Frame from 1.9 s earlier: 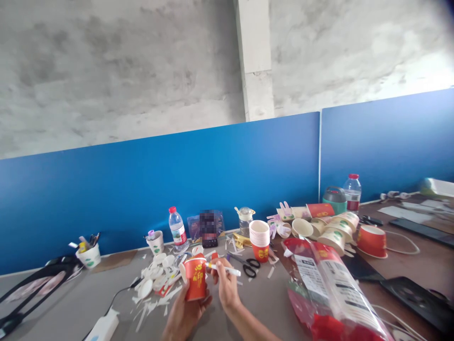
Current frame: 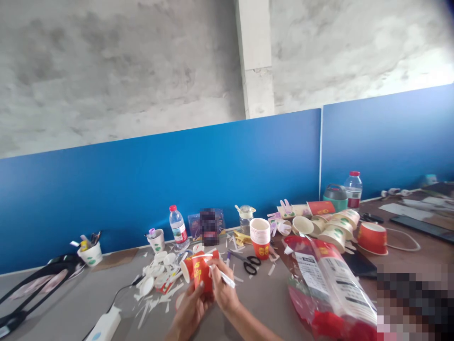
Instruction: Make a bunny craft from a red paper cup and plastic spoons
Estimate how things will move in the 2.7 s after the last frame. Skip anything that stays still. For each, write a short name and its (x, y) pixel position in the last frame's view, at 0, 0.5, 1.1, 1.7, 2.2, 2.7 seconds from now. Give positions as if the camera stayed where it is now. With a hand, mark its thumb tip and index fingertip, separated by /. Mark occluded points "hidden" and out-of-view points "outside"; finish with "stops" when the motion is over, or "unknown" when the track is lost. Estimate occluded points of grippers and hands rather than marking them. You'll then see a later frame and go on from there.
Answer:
white marker pen: (223, 277) (227, 270) (226, 269) (227, 259) (225, 262) (223, 276)
left hand: (207, 282)/(206, 279) (199, 278)/(205, 280) (198, 277)/(204, 281) (197, 278)/(209, 280) (202, 281)/(208, 280) (206, 281)/(209, 276)
right hand: (212, 264)/(205, 268) (218, 255)/(212, 267) (218, 255)/(212, 269) (219, 254)/(216, 250) (215, 257)/(213, 255) (212, 263)/(206, 270)

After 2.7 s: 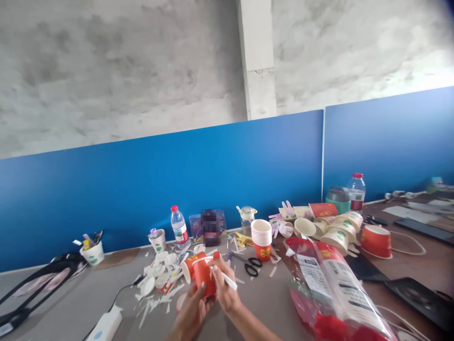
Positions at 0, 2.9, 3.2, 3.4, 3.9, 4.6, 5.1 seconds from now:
white marker pen: (224, 278) (224, 276) (227, 271) (229, 267) (225, 262) (226, 277) (221, 280)
left hand: (207, 282)/(210, 277) (205, 281)/(206, 277) (203, 280)/(204, 278) (202, 279)/(203, 280) (198, 286)/(207, 285) (204, 281)/(206, 276) (205, 279)/(206, 273)

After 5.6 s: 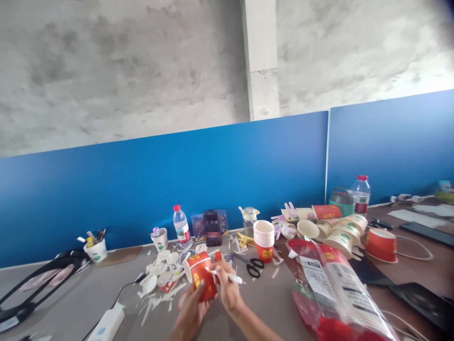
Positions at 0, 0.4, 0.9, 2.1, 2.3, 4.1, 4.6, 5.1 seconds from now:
left hand: (207, 278)/(207, 274) (205, 278)/(206, 276) (202, 278)/(203, 280) (211, 286)/(213, 276) (208, 281)/(209, 276) (203, 285)/(204, 284) (208, 283)/(209, 276) (200, 276)/(207, 279)

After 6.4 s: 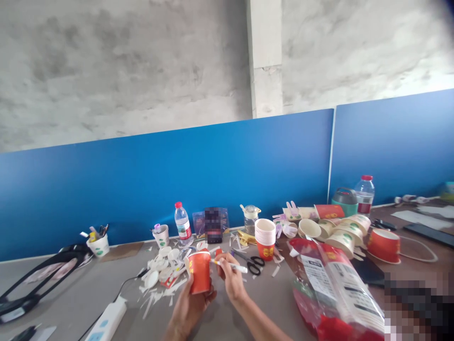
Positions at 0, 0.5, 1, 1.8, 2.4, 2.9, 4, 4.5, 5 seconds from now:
red paper cup with gold lettering: (200, 272) (204, 279) (204, 275) (202, 273) (209, 281) (204, 276) (201, 274) (205, 279) (209, 277)
white marker pen: (231, 266) (226, 261) (228, 262) (232, 264) (228, 261) (229, 272) (230, 265) (230, 256) (231, 261)
left hand: (196, 271)/(206, 274) (197, 278)/(211, 281) (204, 276)/(205, 276) (201, 274)/(202, 275) (203, 281)/(208, 280) (205, 275)/(207, 273) (200, 274)/(205, 277) (201, 279)/(210, 280) (208, 278)/(210, 278)
right hand: (219, 256)/(217, 265) (216, 256)/(213, 253) unknown

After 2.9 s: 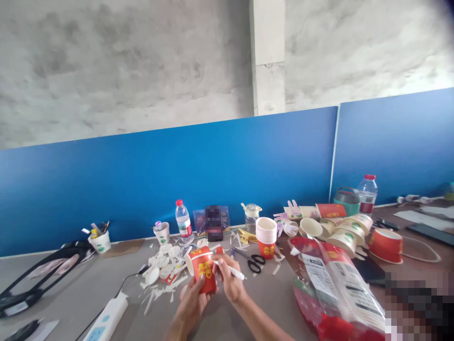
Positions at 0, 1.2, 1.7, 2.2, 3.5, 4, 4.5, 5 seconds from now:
red paper cup with gold lettering: (204, 274) (202, 271) (205, 277) (209, 274) (200, 268) (207, 276) (211, 274) (203, 264)
white marker pen: (230, 270) (231, 263) (231, 254) (231, 258) (232, 261) (228, 257) (235, 259) (230, 268)
left hand: (206, 273)/(208, 271) (201, 271)/(205, 274) (201, 277)/(210, 277) (209, 276)/(210, 275) (199, 269)/(206, 272) (201, 278)/(212, 279) (211, 277)/(211, 278) (203, 268)/(207, 269)
right hand: (216, 258)/(212, 266) (224, 250)/(217, 264) (221, 252)/(219, 247) (220, 253)/(218, 251) (221, 252)/(218, 262) (218, 254)/(215, 250) (226, 249)/(221, 248) (219, 257)/(211, 267)

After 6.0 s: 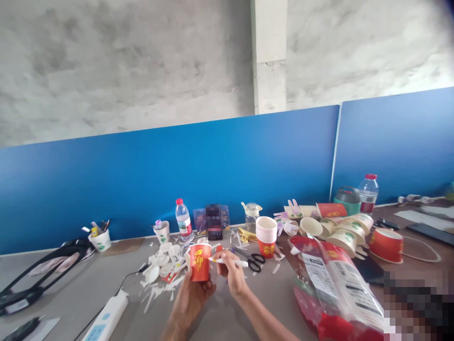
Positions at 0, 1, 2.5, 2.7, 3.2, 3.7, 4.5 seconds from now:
red paper cup with gold lettering: (200, 262) (206, 265) (198, 263) (198, 262) (209, 271) (205, 265) (201, 263)
left hand: (196, 264)/(207, 268) (206, 270)/(209, 274) (197, 265)/(207, 268) (195, 265)/(208, 267) (202, 272)/(216, 277) (202, 268)/(208, 274) (201, 265)/(207, 267)
right hand: (221, 251)/(215, 262) (223, 249)/(219, 249) (218, 252)/(215, 263) (221, 249)/(218, 259) (218, 252)/(216, 247) unknown

